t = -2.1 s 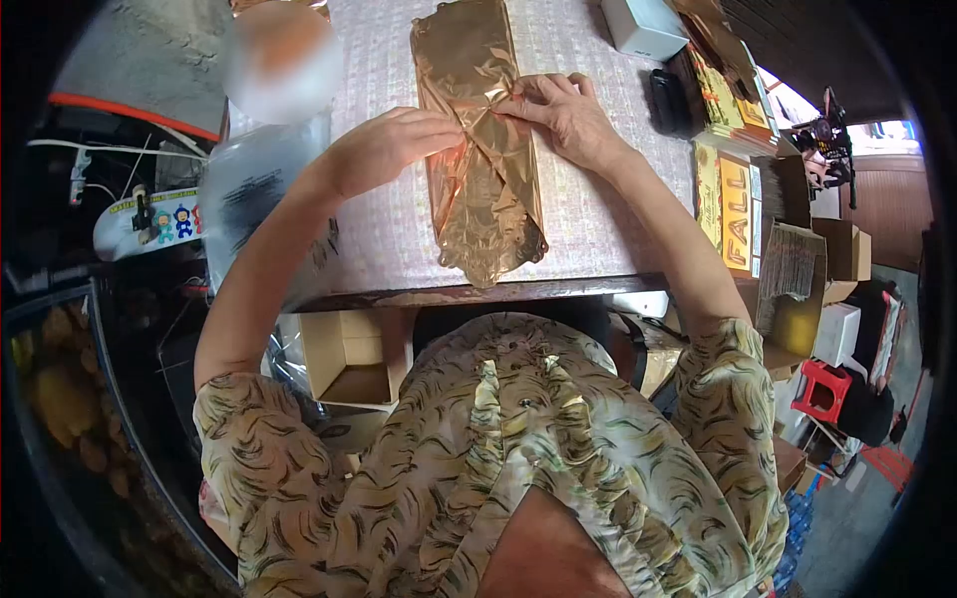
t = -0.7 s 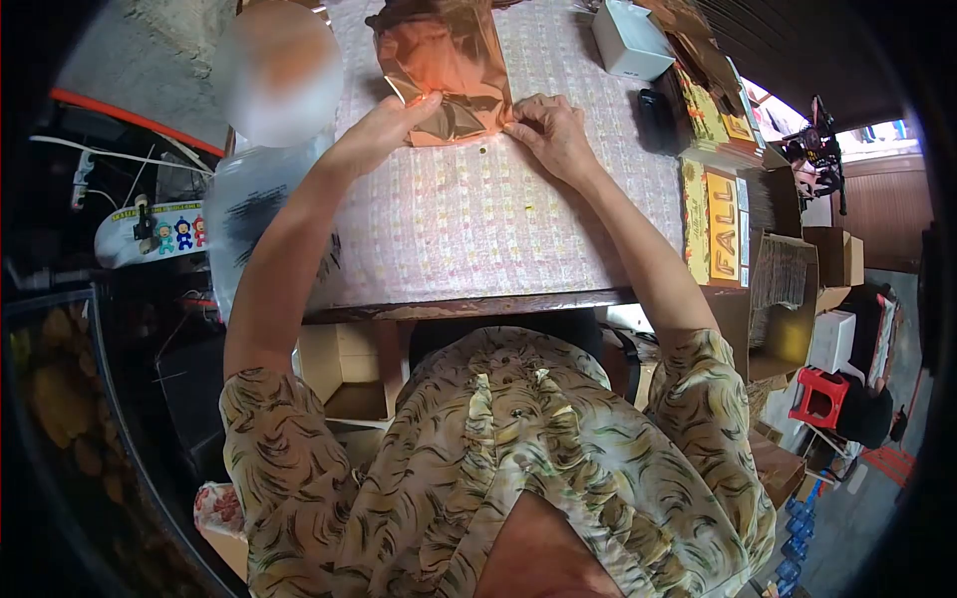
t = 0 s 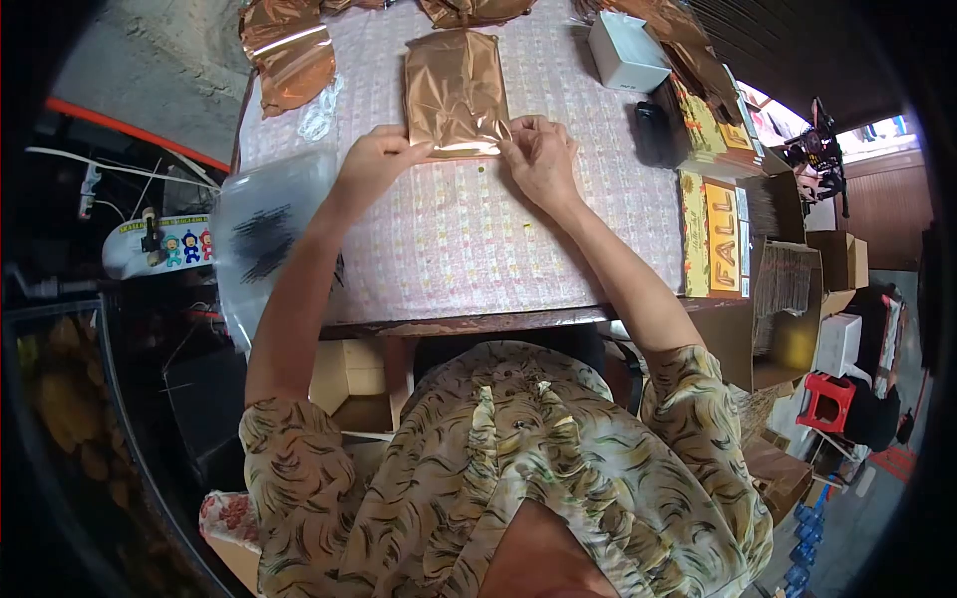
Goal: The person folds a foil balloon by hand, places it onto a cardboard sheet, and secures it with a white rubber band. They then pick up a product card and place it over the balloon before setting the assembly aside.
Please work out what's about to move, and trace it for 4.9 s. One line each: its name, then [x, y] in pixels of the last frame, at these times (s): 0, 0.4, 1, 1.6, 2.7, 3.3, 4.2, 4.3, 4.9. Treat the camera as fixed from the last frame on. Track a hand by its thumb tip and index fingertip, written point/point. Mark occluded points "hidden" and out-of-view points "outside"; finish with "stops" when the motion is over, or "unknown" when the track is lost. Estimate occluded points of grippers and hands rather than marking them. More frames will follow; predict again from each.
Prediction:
copper foil balloon: [456, 94] [452, 104] [442, 107] [444, 105] [453, 107] [462, 69] [461, 76] [461, 73] [470, 138]
left hand: [425, 152]/[420, 159] [422, 155]/[415, 164] [425, 161]/[413, 168] [419, 169]/[421, 135] [423, 165]/[393, 121] [419, 113]/[403, 85] [443, 134]/[417, 111] [443, 136]/[418, 115] [422, 145]/[425, 137]
right hand: [501, 145]/[512, 147] [501, 145]/[508, 141] [446, 120]/[471, 77] [450, 122]/[479, 83] [470, 68]/[482, 72] [483, 30]/[490, 32] [494, 51]/[510, 53] [488, 45]/[500, 51] [520, 200]/[509, 187]

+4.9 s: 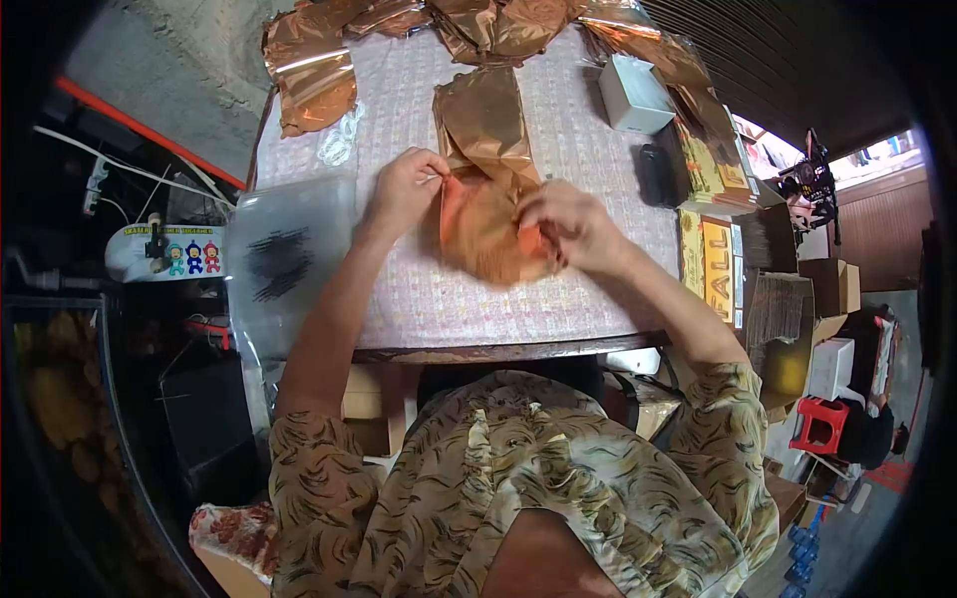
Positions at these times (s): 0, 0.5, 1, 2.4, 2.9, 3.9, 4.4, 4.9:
copper foil balloon: [489, 176] [492, 193] [496, 200] [508, 192] [506, 190] [487, 188] stops
left hand: [440, 179]/[443, 171] [434, 171]/[446, 166] [466, 147]/[482, 138] [516, 178]/[494, 143] [487, 155]/[476, 146] [428, 125]/[420, 129] [456, 104]/[443, 108] [465, 101]/[455, 101]
right hand: [536, 239]/[526, 225] [549, 274]/[515, 229] [516, 158]/[521, 128] [566, 110]/[588, 75] [526, 177]/[531, 133] [498, 167]/[508, 134] stops

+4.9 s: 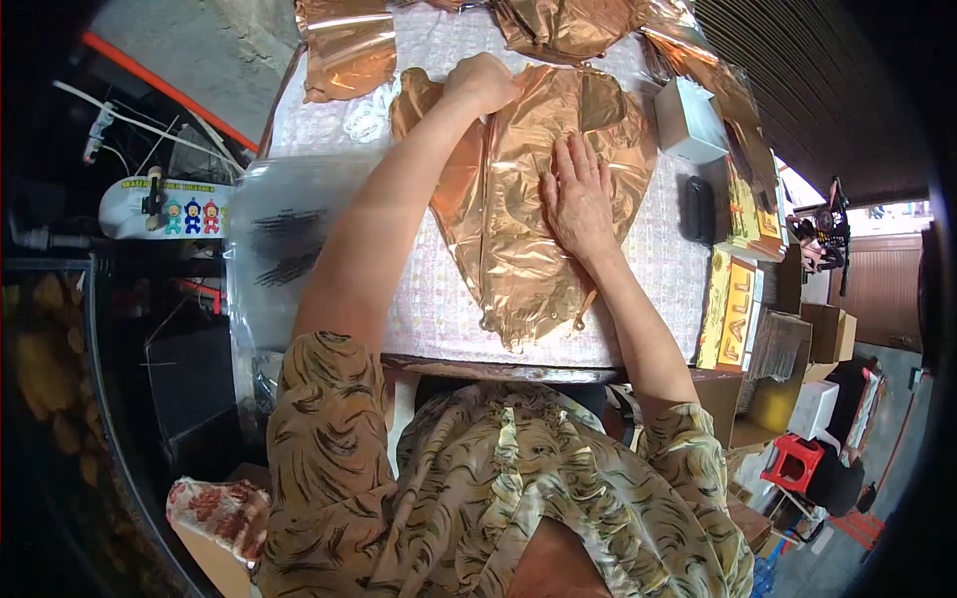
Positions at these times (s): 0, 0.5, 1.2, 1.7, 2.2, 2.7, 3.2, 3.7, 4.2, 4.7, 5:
copper foil balloon: [523, 191] [524, 191] [523, 193] [528, 192] [525, 199] [523, 211] [521, 219] [525, 210] stops
left hand: [517, 94]/[505, 92] [509, 100]/[500, 86] [502, 97]/[493, 85] [502, 149]/[496, 127] [451, 149]/[442, 126] [487, 322]/[487, 289] [490, 339]/[490, 316] stops
right hand: [548, 175]/[563, 140] [547, 175]/[562, 138] [544, 175]/[559, 139] [543, 175]/[560, 138] [524, 202]/[538, 159] [525, 200]/[538, 155] [525, 213]/[538, 168] stops

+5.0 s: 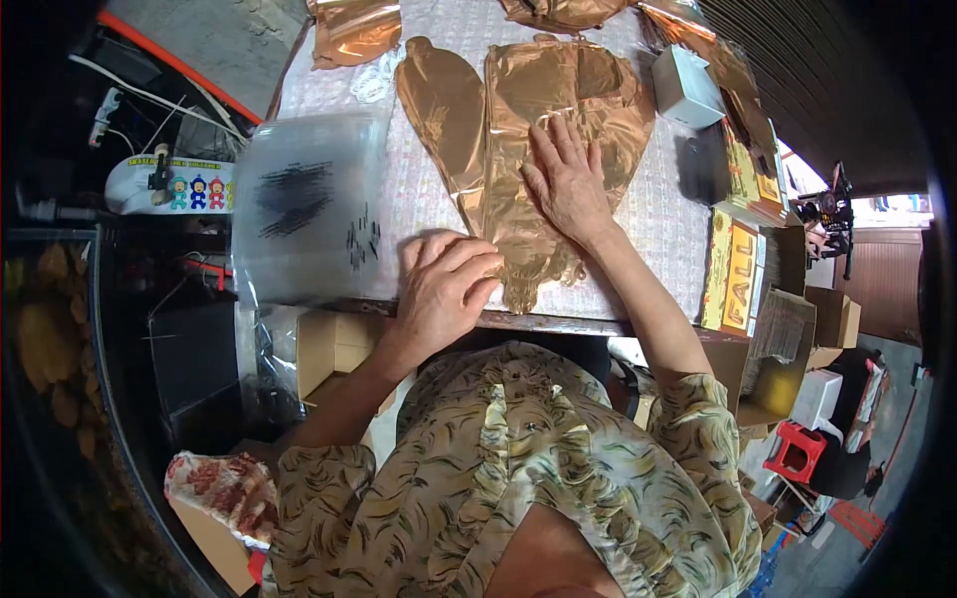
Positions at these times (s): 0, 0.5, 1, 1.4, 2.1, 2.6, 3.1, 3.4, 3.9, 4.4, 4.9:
copper foil balloon: [523, 158] [523, 164] [538, 162] [552, 159] [550, 164] [550, 166] [550, 168] [550, 169] [556, 162] stops
left hand: [492, 282]/[496, 263] [443, 208]/[428, 177] [455, 121]/[462, 100] [517, 141]/[537, 117] [503, 104]/[510, 81] [511, 126]/[514, 92] [514, 130]/[510, 93] [515, 133]/[511, 95] [489, 85]/[490, 56] [506, 67]/[517, 59] [559, 102]/[567, 80]

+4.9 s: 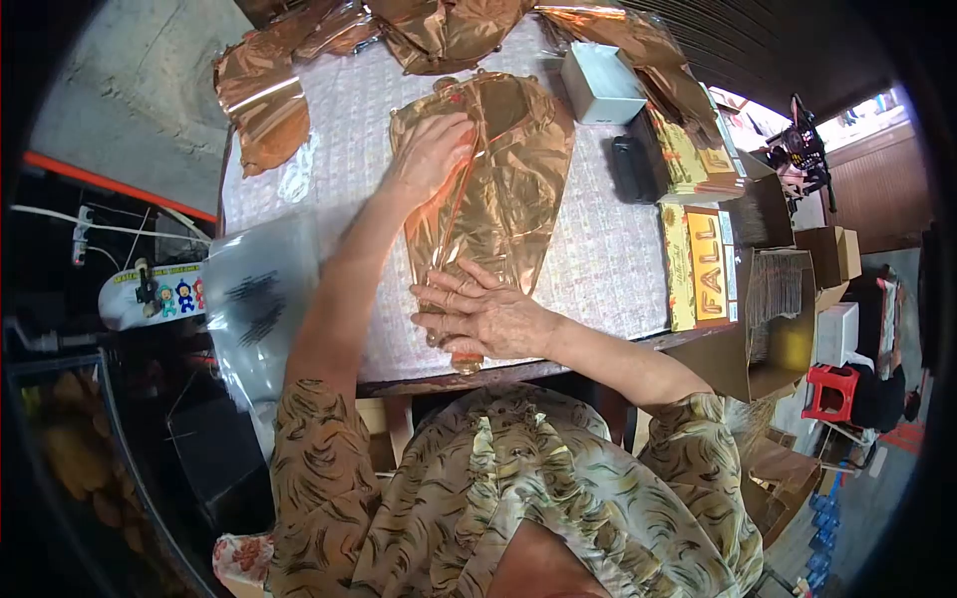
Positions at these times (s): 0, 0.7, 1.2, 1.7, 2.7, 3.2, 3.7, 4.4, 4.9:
left hand: [466, 150]/[469, 123] [462, 149]/[466, 122] [462, 150]/[472, 127] [460, 152]/[471, 128] [466, 149]/[457, 141] [461, 145]/[450, 145] [434, 125]/[427, 93] [470, 112]/[468, 86] [403, 69]/[408, 53]

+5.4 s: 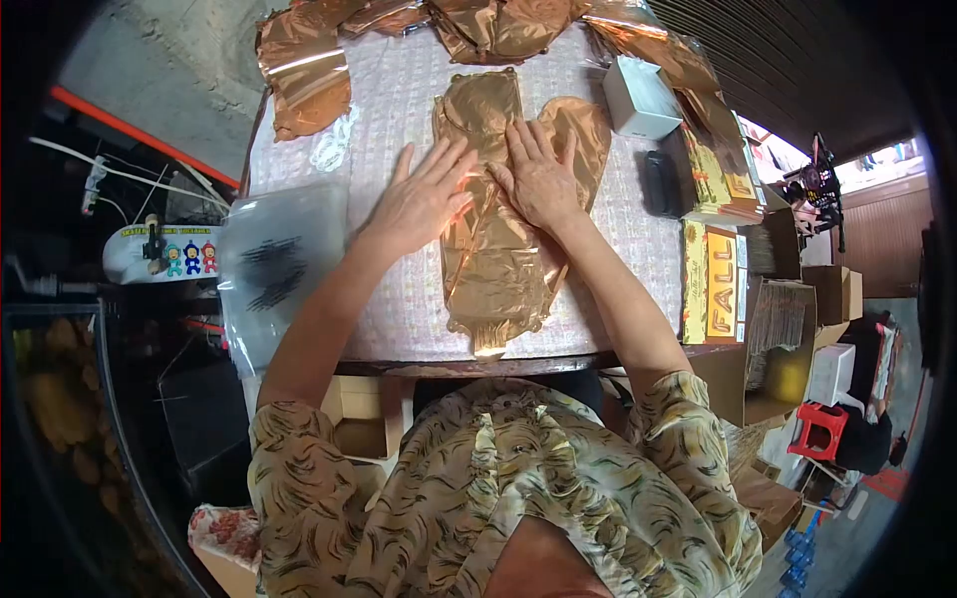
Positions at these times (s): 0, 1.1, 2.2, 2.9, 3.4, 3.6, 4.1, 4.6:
left hand: [463, 195]/[471, 154] [466, 201]/[475, 164] [475, 197]/[475, 175] [478, 197]/[478, 156] [479, 297]/[472, 229] [469, 268]/[475, 214] [482, 134]/[508, 115] [497, 133]/[510, 117]
right hand: [491, 166]/[515, 125] [488, 168]/[505, 126] [490, 167]/[500, 127] [486, 171]/[488, 137] [485, 167]/[487, 130] [486, 168]/[489, 132] [486, 170]/[491, 134] [485, 224]/[485, 174]

